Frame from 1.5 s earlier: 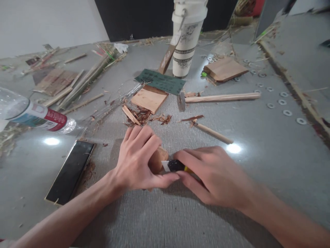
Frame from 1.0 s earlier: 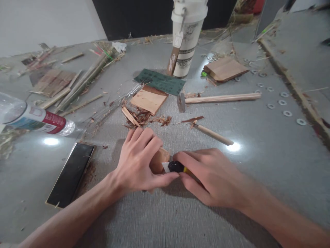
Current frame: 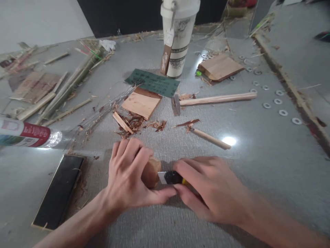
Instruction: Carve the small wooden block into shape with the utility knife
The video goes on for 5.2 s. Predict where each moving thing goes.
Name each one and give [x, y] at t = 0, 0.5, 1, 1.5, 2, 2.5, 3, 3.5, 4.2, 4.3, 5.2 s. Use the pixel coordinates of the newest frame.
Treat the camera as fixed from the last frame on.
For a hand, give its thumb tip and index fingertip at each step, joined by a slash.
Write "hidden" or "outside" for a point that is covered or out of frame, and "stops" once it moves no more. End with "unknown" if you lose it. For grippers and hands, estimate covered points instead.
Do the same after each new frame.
small wooden block: [151, 172] [154, 173] [152, 169] [150, 173] [151, 178] [148, 172] [150, 179] [153, 177] stops
black and yellow utility knife: [181, 180] [180, 178] [194, 157] [181, 184] [179, 186] [190, 165] [181, 181] [179, 186] [180, 183] stops
left hand: [179, 190]/[152, 164] [175, 183]/[157, 163] [172, 175]/[154, 163] [179, 195]/[152, 164] [178, 196]/[155, 169] [166, 174]/[152, 161] [178, 193]/[155, 171] [180, 195]/[158, 171] [179, 191]/[156, 169] [179, 191]/[156, 169] [177, 186]/[159, 168]
right hand: [177, 185]/[181, 184] [179, 184]/[180, 183] [189, 163]/[189, 163] [178, 186]/[180, 186] [174, 189]/[175, 187] [183, 171]/[182, 167] [176, 187]/[176, 184] [175, 190]/[180, 191] [176, 188]/[177, 187] stops

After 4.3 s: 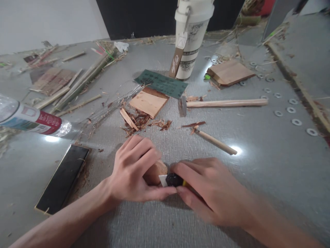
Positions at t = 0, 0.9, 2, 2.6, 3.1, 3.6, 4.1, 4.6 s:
black and yellow utility knife: [182, 182] [182, 181] [182, 178] [182, 177] [182, 175] [182, 175] [180, 176] [182, 181]
left hand: [181, 188]/[159, 166] [179, 184]/[161, 164] [179, 182]/[160, 163] [179, 180]/[160, 163] [178, 178]/[160, 162] [173, 172]/[161, 161] [176, 177]/[162, 163] [177, 180]/[160, 162]
right hand: [178, 186]/[178, 185] [178, 186]/[179, 186] [176, 182]/[182, 184] [176, 181]/[180, 182] [177, 180]/[182, 182] [177, 179]/[182, 180] [176, 179]/[181, 179] [175, 183]/[181, 184]

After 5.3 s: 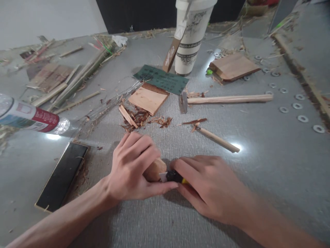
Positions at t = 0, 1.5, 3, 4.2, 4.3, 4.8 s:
small wooden block: [154, 169] [154, 169] [154, 176] stops
left hand: [180, 184]/[158, 164] [178, 183]/[157, 163] [179, 182]/[158, 171] [181, 185]/[160, 170] stops

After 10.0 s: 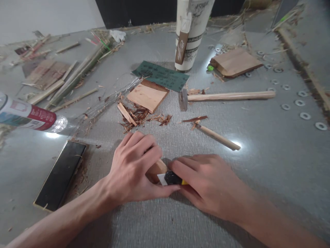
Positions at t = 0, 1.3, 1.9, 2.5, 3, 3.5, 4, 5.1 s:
small wooden block: [156, 171] [155, 177] [150, 175] [154, 175] [156, 177] [148, 179] [154, 184] [150, 185]
black and yellow utility knife: [180, 181] [182, 185] [186, 182] [181, 186] [181, 185] [186, 186] [180, 195] [190, 186]
left hand: [177, 179]/[157, 166] [181, 188]/[159, 172] [184, 196]/[154, 167] [182, 190]/[157, 169] [190, 196]/[160, 172] [183, 200]/[152, 172] [183, 205]/[158, 176] [176, 186]/[154, 180]
right hand: [176, 181]/[179, 181] [168, 187]/[176, 182] [174, 179]/[183, 182] [172, 186]/[178, 186] [176, 180]/[181, 184] [178, 179]/[184, 186] [165, 196]/[174, 190] [187, 179]/[187, 186]

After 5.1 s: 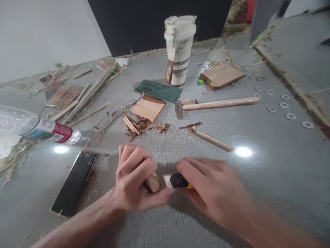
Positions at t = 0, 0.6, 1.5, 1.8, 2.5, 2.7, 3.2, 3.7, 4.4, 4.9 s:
small wooden block: [152, 182] [152, 182] [154, 186] [152, 177] [153, 176] stops
black and yellow utility knife: [187, 183] [179, 194] [181, 183] [183, 188] [182, 187] [182, 188] [181, 189] [181, 187] [182, 186] [182, 184]
left hand: [173, 181]/[155, 178] [180, 201]/[157, 174] [173, 185]/[158, 181] [175, 184]/[157, 172] [181, 195]/[157, 167] [180, 194]/[158, 168] [182, 196]/[159, 169] [181, 194]/[158, 170] [183, 196]/[159, 170] [182, 192]/[158, 169]
right hand: [184, 178]/[184, 183] [170, 193]/[177, 193] [180, 182]/[179, 185] [181, 185]/[178, 184] [180, 186]/[178, 188] [179, 187]/[178, 189] [177, 188]/[179, 189] [180, 185]/[179, 186] stops

